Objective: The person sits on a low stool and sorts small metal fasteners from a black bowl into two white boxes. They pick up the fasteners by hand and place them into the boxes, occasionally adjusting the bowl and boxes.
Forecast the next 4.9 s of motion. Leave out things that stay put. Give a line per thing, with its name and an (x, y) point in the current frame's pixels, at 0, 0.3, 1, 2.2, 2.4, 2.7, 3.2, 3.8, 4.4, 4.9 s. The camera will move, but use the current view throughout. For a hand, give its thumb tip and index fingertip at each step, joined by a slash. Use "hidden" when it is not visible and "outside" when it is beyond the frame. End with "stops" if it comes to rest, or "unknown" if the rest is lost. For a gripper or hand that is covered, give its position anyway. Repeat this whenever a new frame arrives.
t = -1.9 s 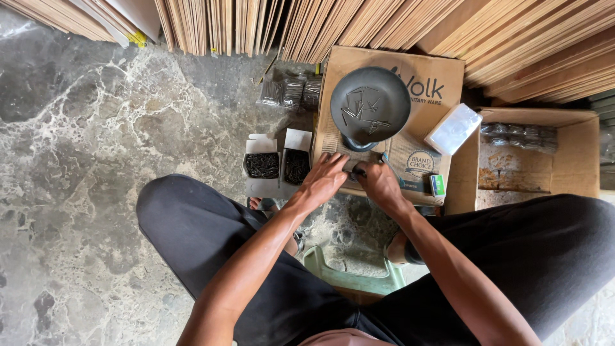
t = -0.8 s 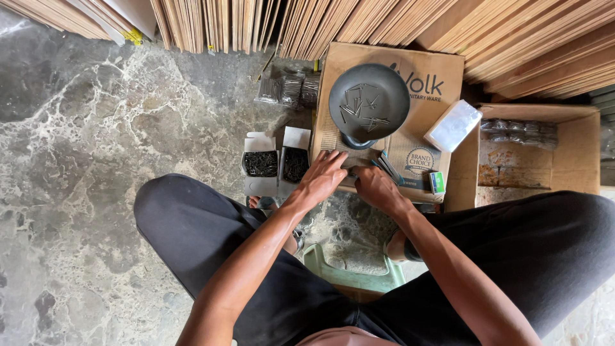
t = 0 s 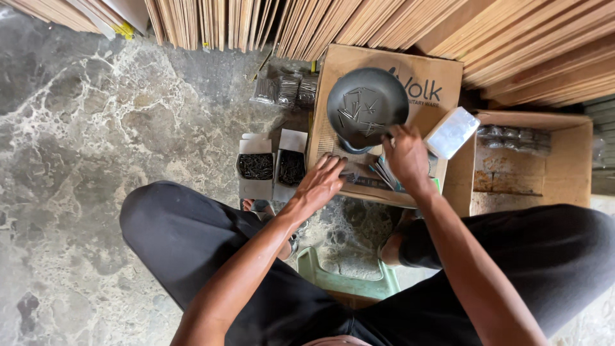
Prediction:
right hand: (384, 137)/(385, 136) (380, 129)/(382, 123) (373, 129)/(377, 127) (351, 179)/(353, 180) (356, 181)/(360, 182) (354, 189)/(367, 190) (383, 131)/(384, 124) (366, 127)/(380, 121) (364, 158)/(365, 149) (348, 178)/(352, 178)

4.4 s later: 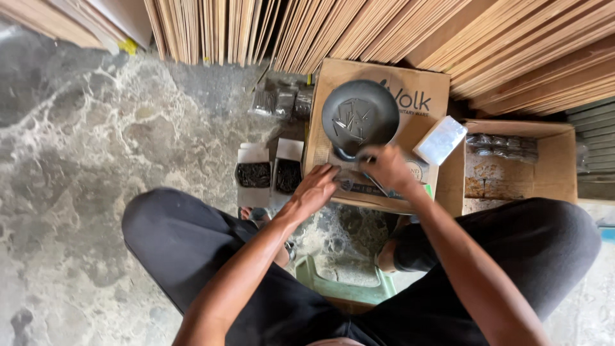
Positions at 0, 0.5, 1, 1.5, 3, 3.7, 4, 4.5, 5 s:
right hand: (357, 166)/(358, 158) (343, 186)/(348, 186) (350, 184)/(351, 189) (347, 187)/(354, 194) (356, 124)/(361, 117) (345, 188)/(343, 180) (347, 187)/(344, 180) (347, 185)/(347, 181) (362, 154)/(364, 146)

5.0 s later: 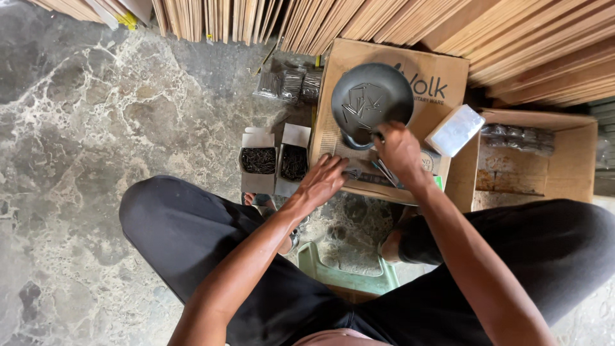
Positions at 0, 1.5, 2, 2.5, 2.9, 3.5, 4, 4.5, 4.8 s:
right hand: (373, 142)/(376, 134) (359, 176)/(357, 170) (354, 179)/(358, 179) (359, 179)/(358, 181) (358, 178)/(357, 180) (359, 178)/(357, 178) (356, 180)/(352, 180) (379, 144)/(381, 140) (376, 135)/(379, 122)

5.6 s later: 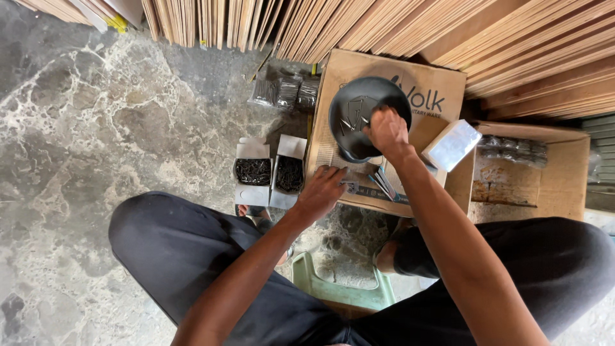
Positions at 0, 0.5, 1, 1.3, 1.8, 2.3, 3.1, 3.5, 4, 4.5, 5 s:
right hand: (367, 134)/(377, 122) (375, 146)/(381, 138) (363, 193)/(361, 190) (358, 195)/(361, 194) (355, 192)/(354, 188) (347, 190)/(351, 182) (388, 139)/(386, 131) (385, 136)/(382, 133) (386, 138)/(384, 128) (368, 140)/(378, 129) (372, 155)/(378, 144)

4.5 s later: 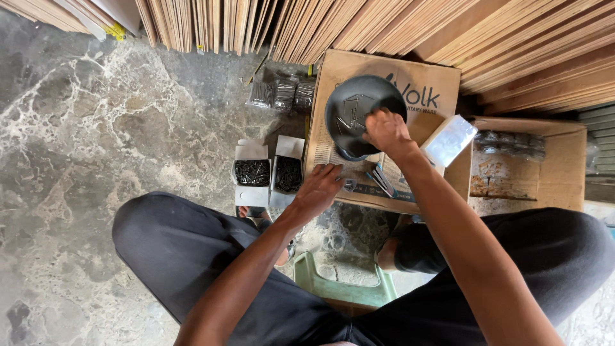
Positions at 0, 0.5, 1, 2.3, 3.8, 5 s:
right hand: (364, 138)/(374, 126) (368, 151)/(374, 140) (353, 187)/(352, 181) (357, 168)/(359, 168) (361, 133)/(367, 123) (369, 144)/(372, 129)

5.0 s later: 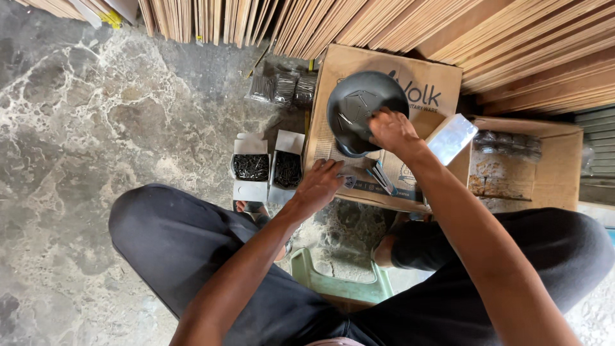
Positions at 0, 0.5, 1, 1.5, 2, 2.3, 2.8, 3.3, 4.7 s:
right hand: (370, 141)/(374, 126) (360, 149)/(369, 139) (348, 181)/(357, 176) (351, 182)/(353, 183) (360, 159)/(360, 154) (369, 131)/(370, 121) (363, 126)/(364, 112) (354, 130)/(366, 124) (350, 185)/(350, 185)

